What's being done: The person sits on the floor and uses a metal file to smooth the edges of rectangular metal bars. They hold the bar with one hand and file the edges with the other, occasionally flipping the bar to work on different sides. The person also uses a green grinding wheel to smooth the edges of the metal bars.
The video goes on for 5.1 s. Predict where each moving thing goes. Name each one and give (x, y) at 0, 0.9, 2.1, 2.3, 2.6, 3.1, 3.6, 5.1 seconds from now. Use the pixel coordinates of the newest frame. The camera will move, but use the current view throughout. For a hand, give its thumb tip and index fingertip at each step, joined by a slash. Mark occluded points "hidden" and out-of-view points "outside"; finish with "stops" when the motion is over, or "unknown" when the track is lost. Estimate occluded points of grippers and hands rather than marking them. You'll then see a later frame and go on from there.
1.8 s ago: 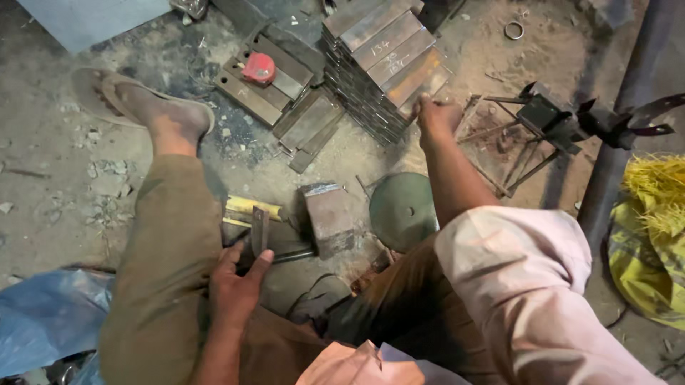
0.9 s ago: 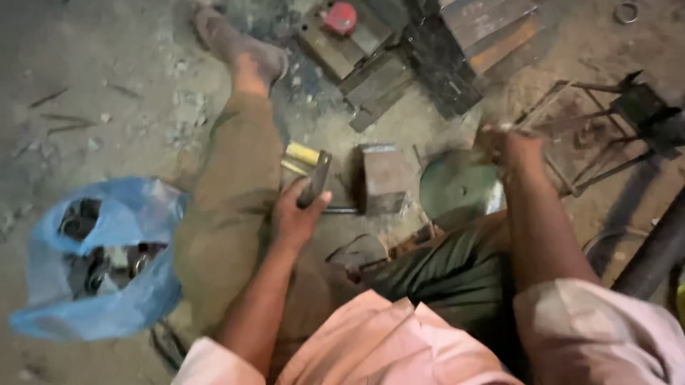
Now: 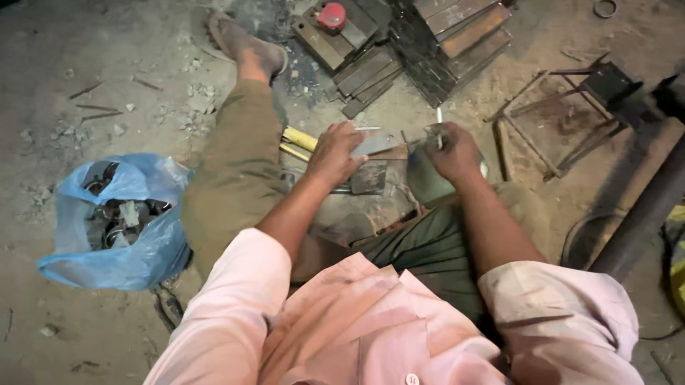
white chalk stick: (439, 124) (407, 135) (414, 146) (422, 139) (405, 133) stops
left hand: (364, 160)/(365, 138) (333, 160)/(336, 146) (332, 163)/(321, 130) (336, 163)/(329, 131) (341, 160)/(342, 142) (343, 157)/(342, 143) (345, 159)/(343, 145) (372, 161)/(373, 141)
right hand: (429, 142)/(432, 129) (401, 165)/(400, 140) (404, 164)/(407, 158) (404, 165)/(412, 144) (402, 163)/(398, 138) stops

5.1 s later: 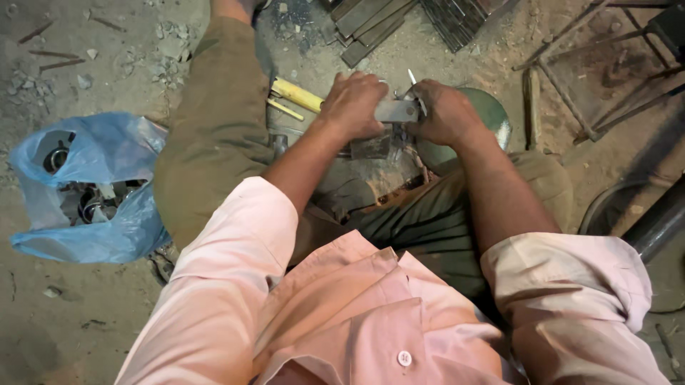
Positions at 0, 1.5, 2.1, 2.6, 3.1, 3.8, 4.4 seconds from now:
white chalk stick: (415, 88) (427, 111) (433, 90) (420, 103) (417, 100) (406, 106) (422, 99)
left hand: (378, 123)/(381, 99) (385, 117)/(389, 99) (391, 127)/(397, 99) (387, 121)/(397, 77) (387, 122)/(396, 77) (386, 107)/(396, 69) (390, 114)/(398, 70)
right hand: (408, 129)/(413, 95) (413, 134)/(417, 119) (430, 87)/(424, 92) (414, 104)/(410, 105) (412, 101)/(410, 107) (402, 108)/(399, 104) (416, 99)/(411, 102)

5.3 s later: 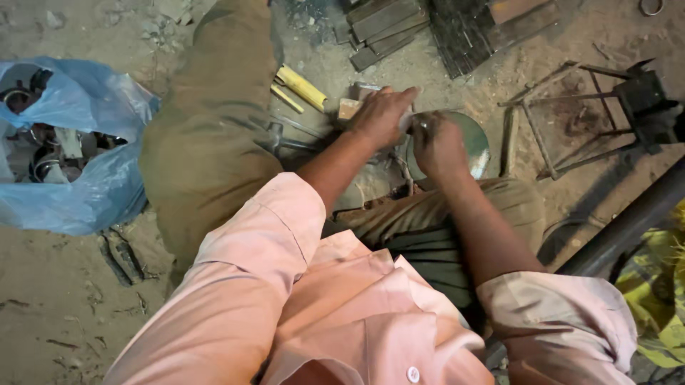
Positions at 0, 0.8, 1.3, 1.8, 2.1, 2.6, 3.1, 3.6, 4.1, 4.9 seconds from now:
flat metal template bar with a hole: (394, 118) (397, 121) (366, 83) (373, 72) (322, 105) (322, 87) (327, 93) (326, 101) (330, 97) (316, 91)
rectangular steel bar: hidden (414, 134) (414, 134) (404, 118) (392, 108) (403, 46) (401, 40) (388, 47) stops
rusty orange steel bar: (520, 6) (520, 6) (520, 6) (520, 6) (520, 6) (520, 6) (520, 6) (532, 17) (536, 2) (360, 126)
white chalk stick: (420, 123) (480, 118) (468, 118) (444, 102) (397, 92) (409, 59) (417, 31) hidden hidden (383, 115)
left hand: (398, 121)/(417, 88) (389, 135)/(394, 110) (362, 99)/(360, 71) (367, 92)/(364, 60) (324, 128)/(314, 99) (328, 104)/(315, 85) (331, 110)/(318, 91) (331, 117)/(324, 98) (332, 114)/(324, 95) (323, 109)/(311, 88)
right hand: (418, 123)/(412, 122) (470, 115)/(468, 107) (460, 118)/(458, 112) (430, 129)/(440, 105) (395, 131)/(391, 106) (417, 95)/(409, 78) (410, 55)/(415, 47) (544, 12)/(545, 20) outside/(546, 10) (380, 141)/(375, 124)

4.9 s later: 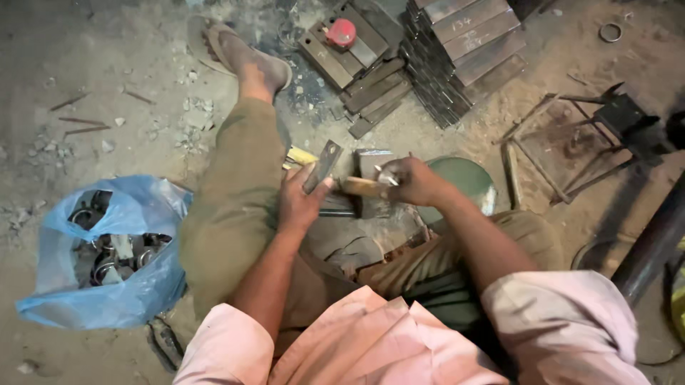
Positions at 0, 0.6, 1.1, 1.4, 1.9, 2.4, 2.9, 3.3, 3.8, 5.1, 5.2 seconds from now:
flat metal template bar with a hole: (322, 167) (378, 175) (383, 184) (383, 184) (374, 180) (375, 179) (377, 181) stops
rusty orange steel bar: (366, 188) (391, 190) hidden hidden hidden hidden hidden hidden hidden hidden hidden
white chalk stick: (384, 173) (448, 162) (422, 170) (418, 168) (423, 187) (420, 177) (418, 166) (418, 167) (420, 164) stops
left hand: (330, 181)/(317, 165) (373, 192)/(376, 167) (354, 197)/(356, 169) (350, 195)/(351, 169) (340, 195)/(323, 161) (342, 197)/(331, 161) (343, 193)/(344, 168) (358, 197)/(358, 170) stops
right hand: (387, 196)/(379, 182) (432, 182)/(444, 160) (412, 205)/(413, 174) (412, 201)/(413, 172) (412, 201)/(415, 196) (416, 200)/(423, 188) (413, 199)/(415, 169) (414, 199)/(414, 170) (416, 195)/(412, 168) (418, 197)/(415, 165) (418, 197)/(418, 162)

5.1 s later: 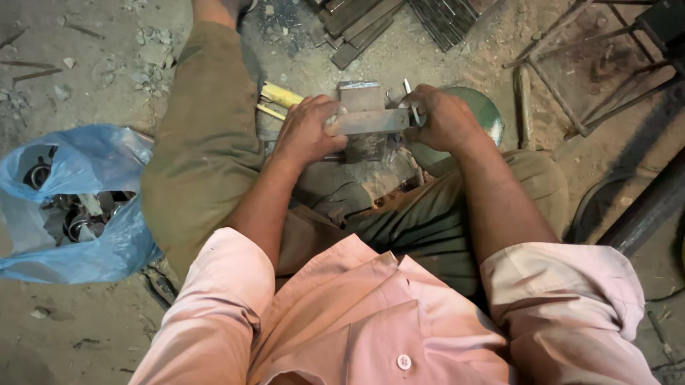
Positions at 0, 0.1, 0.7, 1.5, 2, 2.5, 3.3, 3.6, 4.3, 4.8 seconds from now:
white chalk stick: (411, 99) (412, 100) (416, 120) (411, 102) (417, 116) (418, 115) (421, 113) (425, 118) (408, 112) (409, 113)
left hand: (341, 139)/(341, 110) (342, 138)/(341, 109) (362, 135)/(364, 109) (313, 146)/(305, 124) (317, 160)/(320, 142) (318, 156)/(320, 142) (323, 149)/(311, 131) (372, 143)/(370, 112) (374, 136)/(374, 113) (376, 136)/(377, 115)
right hand: (408, 138)/(404, 102) (408, 138)/(408, 98) (402, 150)/(406, 135) (405, 141)/(403, 106) (402, 147)/(409, 134) (400, 146)/(405, 134) (401, 144)/(413, 130) (421, 127)/(415, 111) (406, 117)/(408, 109) (403, 114)/(402, 116)

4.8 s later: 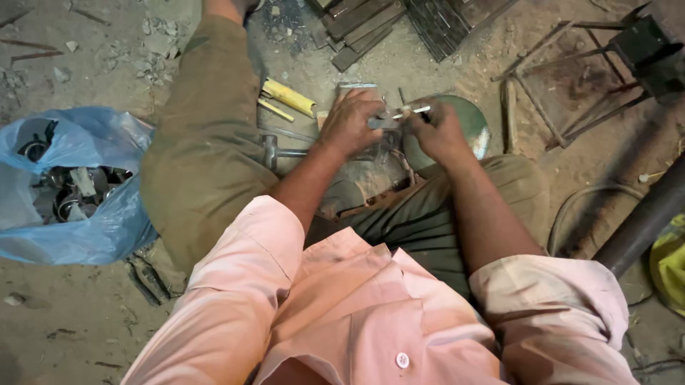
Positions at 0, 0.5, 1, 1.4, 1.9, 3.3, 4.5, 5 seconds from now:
flat metal template bar with a hole: (374, 122) (372, 123) (372, 120) (372, 120) (370, 121) (377, 122) (283, 120) (280, 107)
rusty orange steel bar: hidden hidden hidden hidden hidden hidden (357, 127) (370, 79)
white chalk stick: (411, 112) (405, 104) (400, 116) (410, 110) (400, 108) hidden (359, 100) (373, 51)
left hand: (378, 133)/(381, 113) (372, 125)/(384, 109) (379, 127)/(382, 111) (379, 130)/(382, 110) (370, 119)/(384, 111) (375, 127)/(386, 110) (292, 134)/(283, 119) (289, 118)/(281, 106)
right hand: (406, 113)/(404, 115) (401, 113)/(411, 109) (399, 121)/(394, 115) (404, 113)/(404, 120) (397, 115)/(404, 110) (399, 117)/(405, 112) (371, 137)/(361, 115) (390, 85)/(381, 74)

